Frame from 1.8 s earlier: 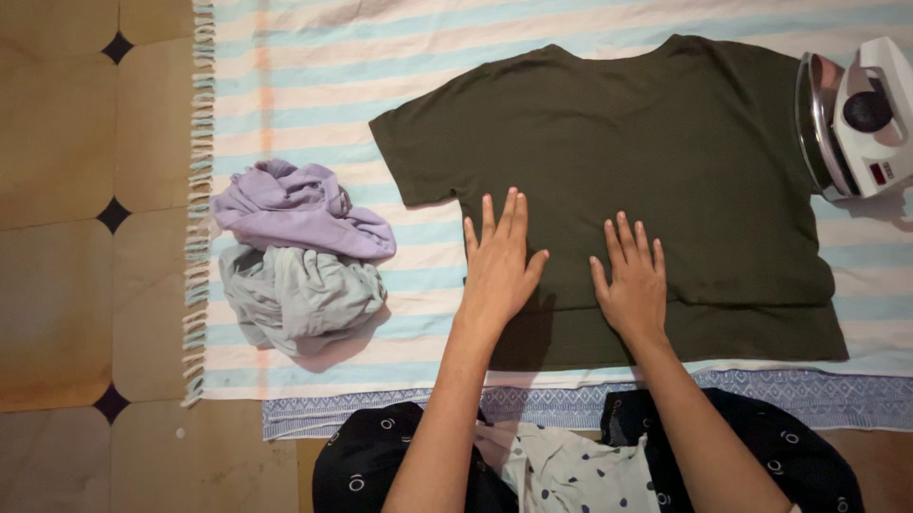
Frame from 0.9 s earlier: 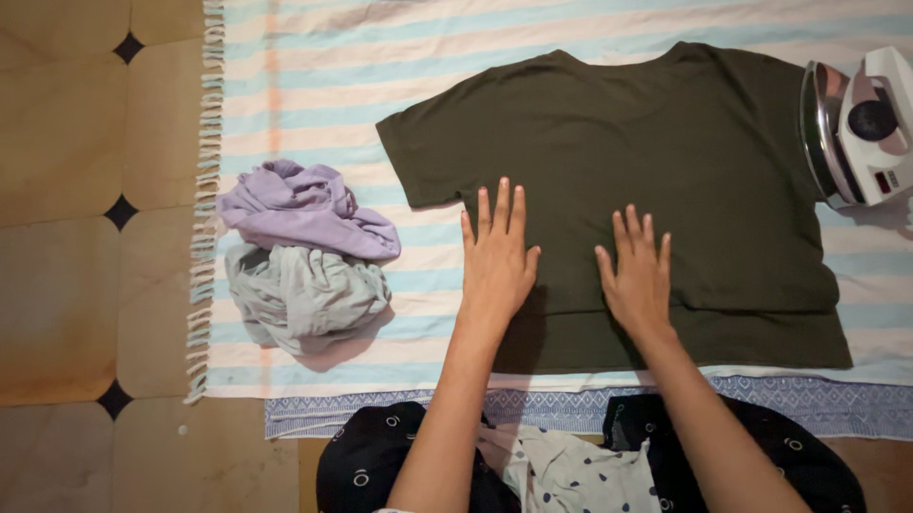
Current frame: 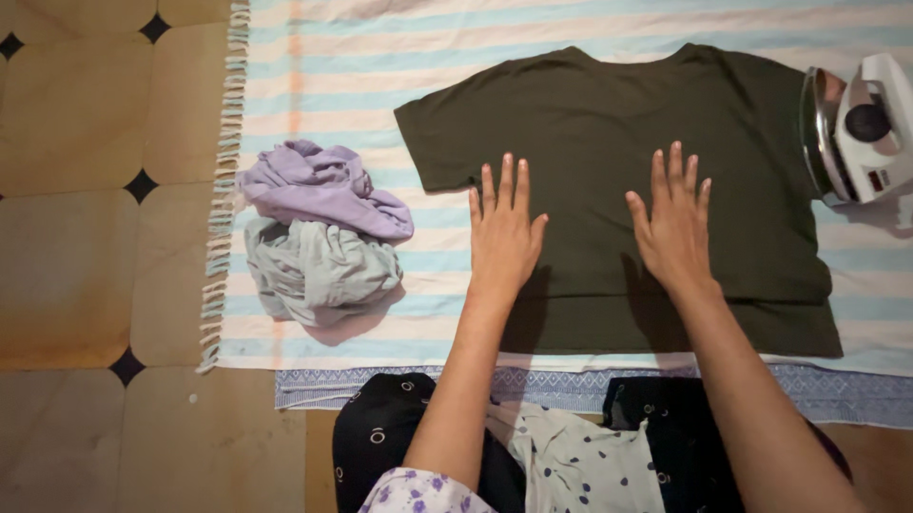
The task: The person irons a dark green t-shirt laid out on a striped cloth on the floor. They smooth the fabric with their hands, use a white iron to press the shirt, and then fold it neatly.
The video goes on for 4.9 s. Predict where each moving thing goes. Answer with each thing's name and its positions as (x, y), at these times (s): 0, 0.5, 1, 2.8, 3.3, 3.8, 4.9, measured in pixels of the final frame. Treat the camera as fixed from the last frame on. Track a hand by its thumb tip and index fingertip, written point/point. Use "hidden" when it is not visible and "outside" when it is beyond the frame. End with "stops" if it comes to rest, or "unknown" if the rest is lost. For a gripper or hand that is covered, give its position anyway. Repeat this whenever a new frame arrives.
white clothes iron: (860, 133) (860, 133) (860, 133) (903, 173) outside outside hidden
left hand: (545, 218)/(521, 161) (548, 218)/(526, 160) (583, 191)/(562, 127) (628, 224)/(611, 183) (621, 231)/(603, 192) (619, 240)/(603, 197) (628, 214)/(610, 202)
right hand: (630, 195)/(662, 152) (628, 197)/(658, 155) (658, 181)/(695, 131) (901, 217)/outside (843, 240)/(882, 221) (694, 230)/(727, 197) unknown

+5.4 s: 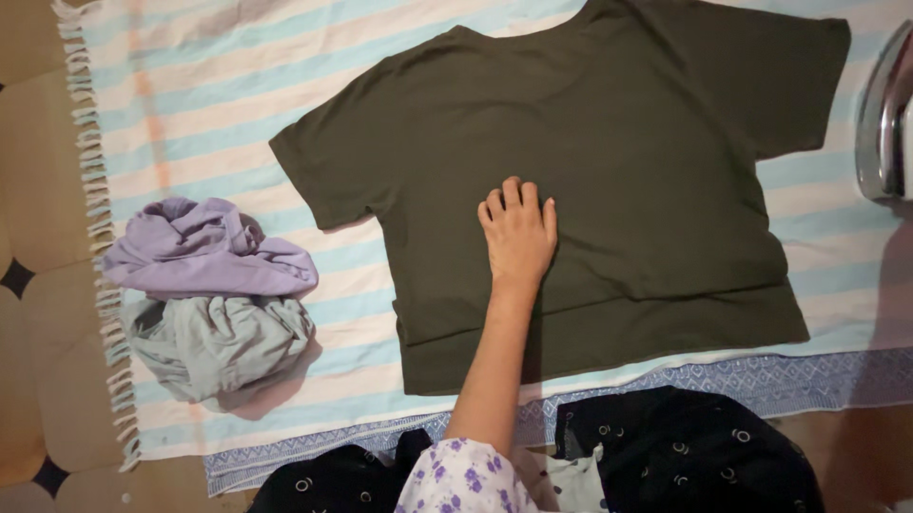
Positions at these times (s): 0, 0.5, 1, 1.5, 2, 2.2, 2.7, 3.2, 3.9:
left hand: (551, 201)/(529, 190) (550, 202)/(530, 192) (556, 199)/(533, 188) (555, 189)/(532, 180) (582, 197)/(553, 154) (586, 212)/(559, 158) (501, 194)/(460, 136) (444, 202)/(406, 145) (618, 151)/(603, 94)

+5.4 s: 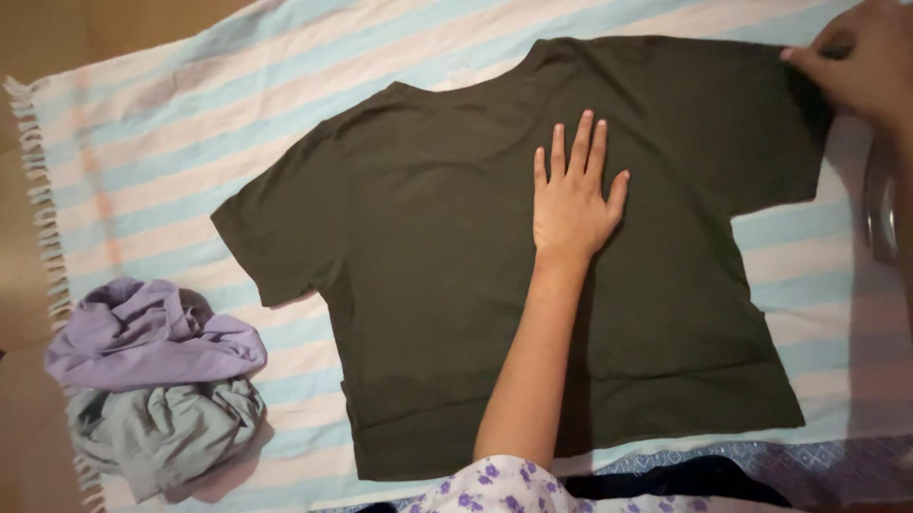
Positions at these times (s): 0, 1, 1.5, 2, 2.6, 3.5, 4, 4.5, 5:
left hand: (624, 174)/(599, 120) (621, 176)/(597, 124) (618, 177)/(594, 125) (617, 179)/(593, 126) (621, 179)/(598, 126) (709, 226)/(713, 189) (707, 233)/(715, 201) stops
right hand: (797, 57)/(817, 60) (878, 50)/(863, 53) (853, 54)/(847, 55) (842, 65)/(857, 60) (831, 112)/(853, 100) (796, 190)/(810, 185) (797, 190)/(811, 187) (793, 183)/(807, 184) (806, 185)/(813, 191)

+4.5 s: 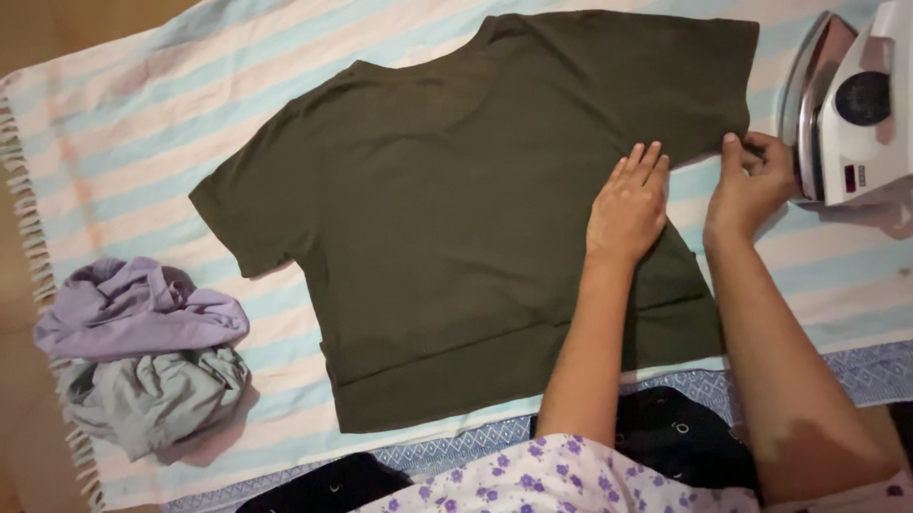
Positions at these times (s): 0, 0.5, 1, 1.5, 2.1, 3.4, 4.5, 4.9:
left hand: (659, 186)/(664, 156) (653, 185)/(662, 157) (668, 193)/(666, 167) (673, 190)/(666, 168) (681, 187)/(672, 167) (554, 129)/(531, 88) (534, 137)/(469, 87) (491, 114)/(433, 88)
right hand: (734, 139)/(747, 138) (746, 139)/(752, 145) (746, 140)/(753, 145) (733, 152)/(748, 147) (740, 148)/(749, 147) (758, 153)/(758, 148) (611, 60)/(618, 25) (675, 47)/outside

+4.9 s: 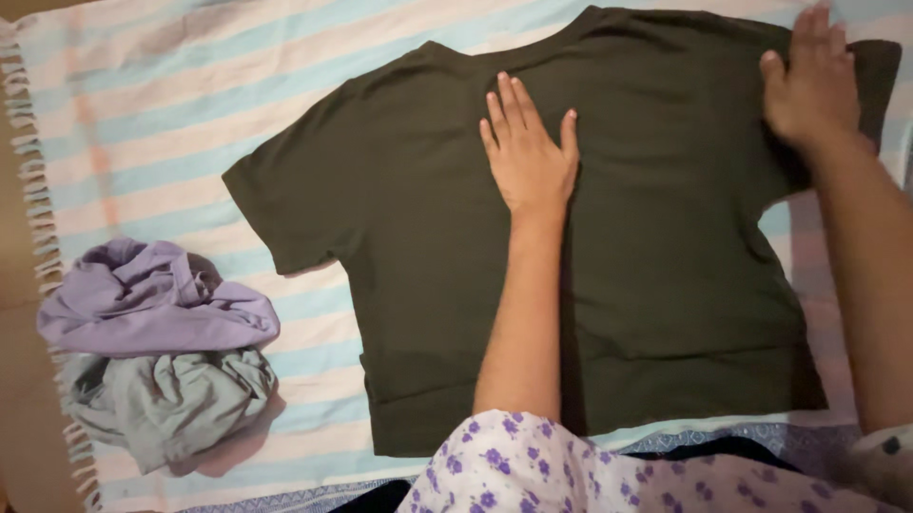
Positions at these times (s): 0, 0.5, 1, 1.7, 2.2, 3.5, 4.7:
left hand: (570, 113)/(511, 82) (550, 104)/(492, 72) (719, 214)/(704, 165) (795, 319)/(792, 287) (767, 268)/(787, 227) (787, 266)/(759, 183) (786, 247)/(760, 165)
right hand: (768, 59)/(811, 10) (898, 127)/(896, 94) (818, 171)/(849, 157) (839, 136)/(856, 122) (832, 144)/(852, 128) outside outside

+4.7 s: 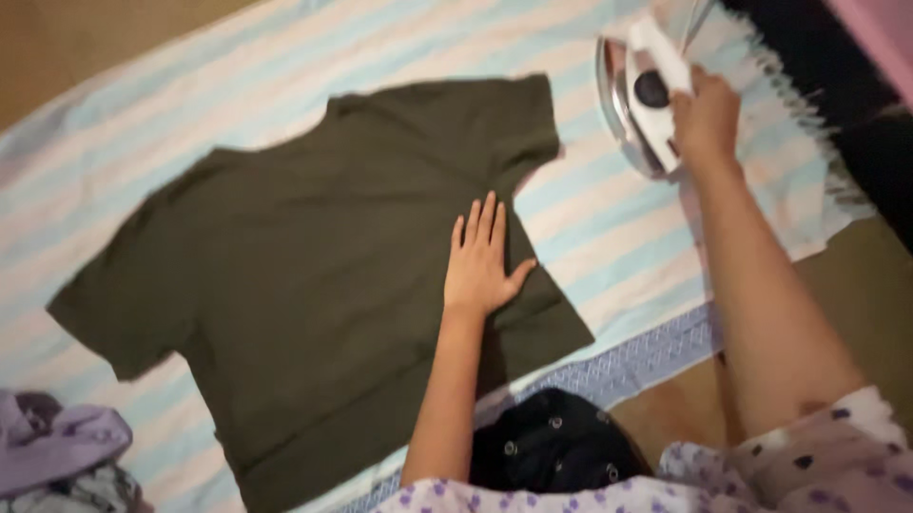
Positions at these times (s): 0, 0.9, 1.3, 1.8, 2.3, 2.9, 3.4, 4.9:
dark green t-shirt: (349, 271) (349, 271) (349, 271) (356, 284) (356, 290) (363, 284) stops
right hand: (677, 95)/(690, 67) (679, 88)/(695, 58) (679, 93)/(692, 62) (557, 163)/(563, 157) (531, 129)/(544, 107) (541, 126)/(537, 96) (557, 169)/(559, 163) (553, 177)/(564, 156)

